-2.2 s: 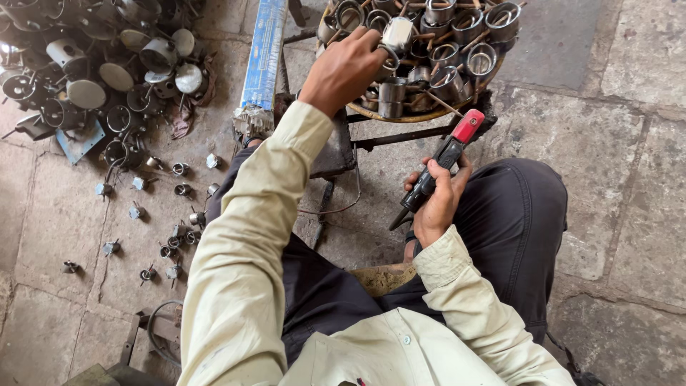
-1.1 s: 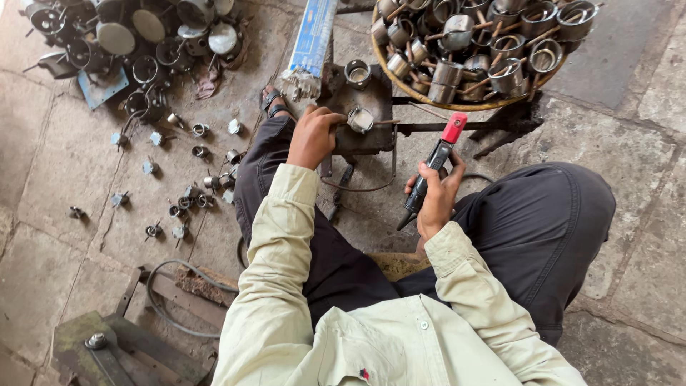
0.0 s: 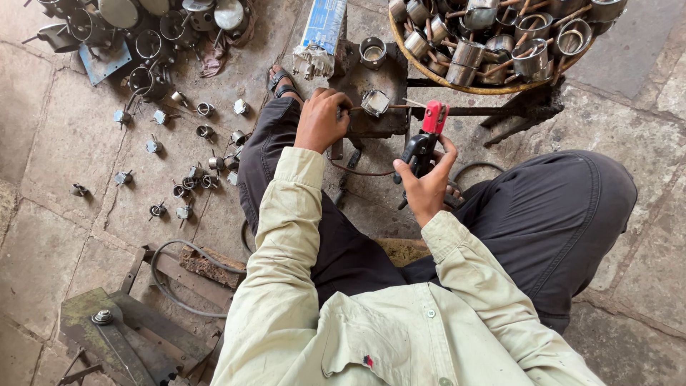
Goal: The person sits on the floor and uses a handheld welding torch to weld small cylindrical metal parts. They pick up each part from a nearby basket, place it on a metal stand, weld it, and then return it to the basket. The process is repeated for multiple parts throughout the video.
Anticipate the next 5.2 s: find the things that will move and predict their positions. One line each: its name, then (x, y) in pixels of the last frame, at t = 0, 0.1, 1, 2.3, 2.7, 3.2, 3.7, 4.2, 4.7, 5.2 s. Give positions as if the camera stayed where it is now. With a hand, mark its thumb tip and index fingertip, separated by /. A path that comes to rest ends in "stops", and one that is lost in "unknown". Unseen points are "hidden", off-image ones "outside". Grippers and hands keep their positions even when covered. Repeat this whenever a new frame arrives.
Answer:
small metal cylinder with rod: (375, 103) (374, 103) (373, 99) (373, 99) (372, 97) (371, 97) (372, 97) (371, 97) (373, 99) (370, 88)
left hand: (344, 113)/(347, 107) (345, 113)/(346, 105) (337, 109)/(339, 91) (350, 109)/(350, 102) (350, 107)/(351, 104) (350, 107)/(349, 102) (349, 107)/(350, 103) (349, 108)/(350, 103) (352, 110)/(352, 102) (343, 94)/(343, 89)
right hand: (398, 163)/(440, 135) (396, 164)/(437, 136) (388, 168)/(428, 137) (389, 166)/(428, 135) (387, 165)/(426, 134) (391, 164)/(428, 135) (390, 165)/(427, 137) (388, 164)/(425, 135) (395, 161)/(434, 135) (400, 159)/(439, 133)

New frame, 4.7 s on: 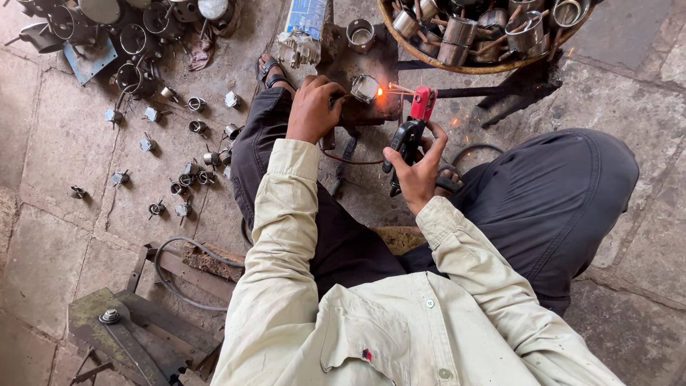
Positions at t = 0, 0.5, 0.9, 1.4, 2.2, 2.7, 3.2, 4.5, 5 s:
red and black welding electrode holder: (412, 131) (418, 129) (421, 130) (442, 121) (530, 97) (541, 88) (537, 90) (435, 131) (424, 129)
small metal cylinder with rod: (366, 89) (357, 78) (151, 65) (115, 133) stops
left hand: (342, 101)/(341, 93) (332, 86)/(332, 81) (175, 98)/(183, 84) (351, 60)/(348, 41) outside unknown
right hand: (388, 152)/(426, 123) (393, 150)/(432, 121) (397, 148)/(435, 121) (413, 137)/(460, 113) (493, 103)/(549, 96) (502, 98)/(554, 89) (501, 101)/(550, 90) (409, 147)/(452, 120) (398, 150)/(438, 119)

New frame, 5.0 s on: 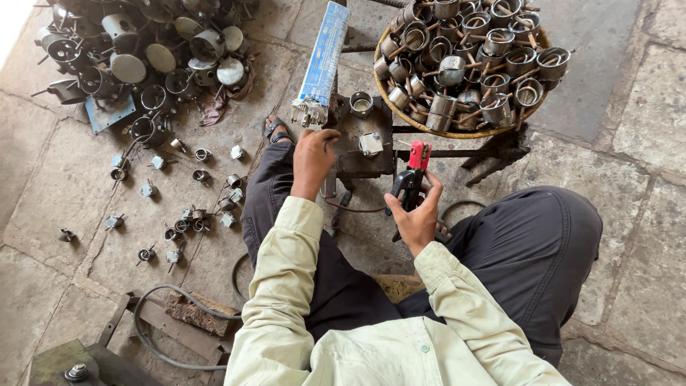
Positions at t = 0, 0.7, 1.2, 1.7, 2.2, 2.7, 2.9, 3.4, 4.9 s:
left hand: (336, 141)/(338, 135) (350, 152)/(353, 147) (347, 151)/(352, 146) (349, 150)/(352, 148) (348, 150)/(354, 149) (348, 149)/(353, 146) stops

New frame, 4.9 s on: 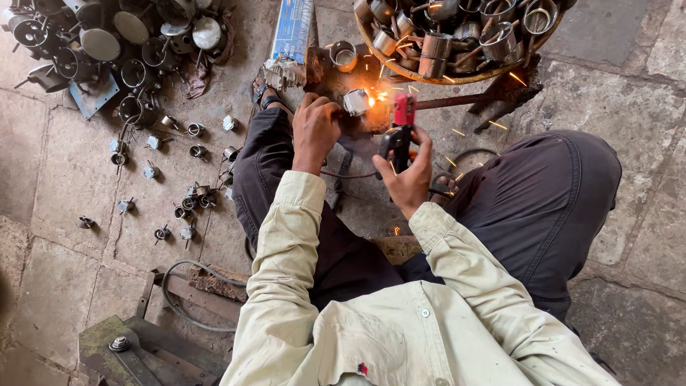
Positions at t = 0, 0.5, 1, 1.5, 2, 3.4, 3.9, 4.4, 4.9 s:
red and black welding electrode holder: (400, 135) (405, 135) (400, 141) (404, 134) (449, 114) (421, 128) (408, 137) stops
small metal cylinder with rod: (356, 102) (361, 98) (219, 106) (175, 180) stops
left hand: (335, 117)/(339, 110) (331, 111)/(334, 100) (193, 124)/(204, 120) (264, 85)/(246, 60) outside (341, 93)/(334, 90) (339, 118)/(341, 112) (337, 115)/(346, 108) (339, 112)/(338, 104)
right hand: (376, 159)/(410, 127) (383, 156)/(418, 127) (380, 160)/(414, 130) (383, 155)/(419, 124) (416, 131)/(468, 106) (396, 149)/(437, 118) (388, 157)/(424, 124) (381, 158)/(414, 125) (383, 155)/(418, 124)

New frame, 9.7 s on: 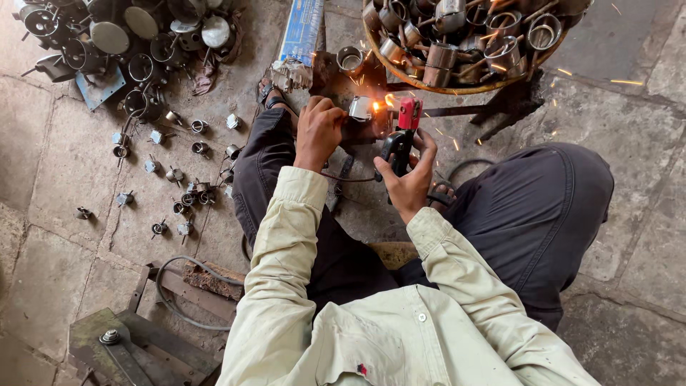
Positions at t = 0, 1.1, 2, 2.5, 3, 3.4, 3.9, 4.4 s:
red and black welding electrode holder: (402, 139) (393, 141) (439, 136) (438, 132) (455, 130) (458, 126) (454, 124) (430, 140)
small metal cylinder with rod: (360, 107) (362, 107) (354, 101) (151, 117) (166, 139) stops
small metal cylinder with rod: hidden hidden hidden hidden hidden hidden outside (368, 109)
left hand: (341, 119)/(344, 116) (341, 119)/(345, 116) (331, 106)/(327, 106) (188, 139)/(191, 129) (357, 65)/(363, 46) (376, 0)/outside outside (352, 108)/(345, 108)
right hand: (378, 159)/(416, 130) (373, 162)/(405, 131) (463, 142)/(431, 135) (458, 140)/(428, 136) (468, 140)/(445, 125) (471, 137)/(449, 117) (469, 136)/(445, 116) (432, 148)/(420, 142)

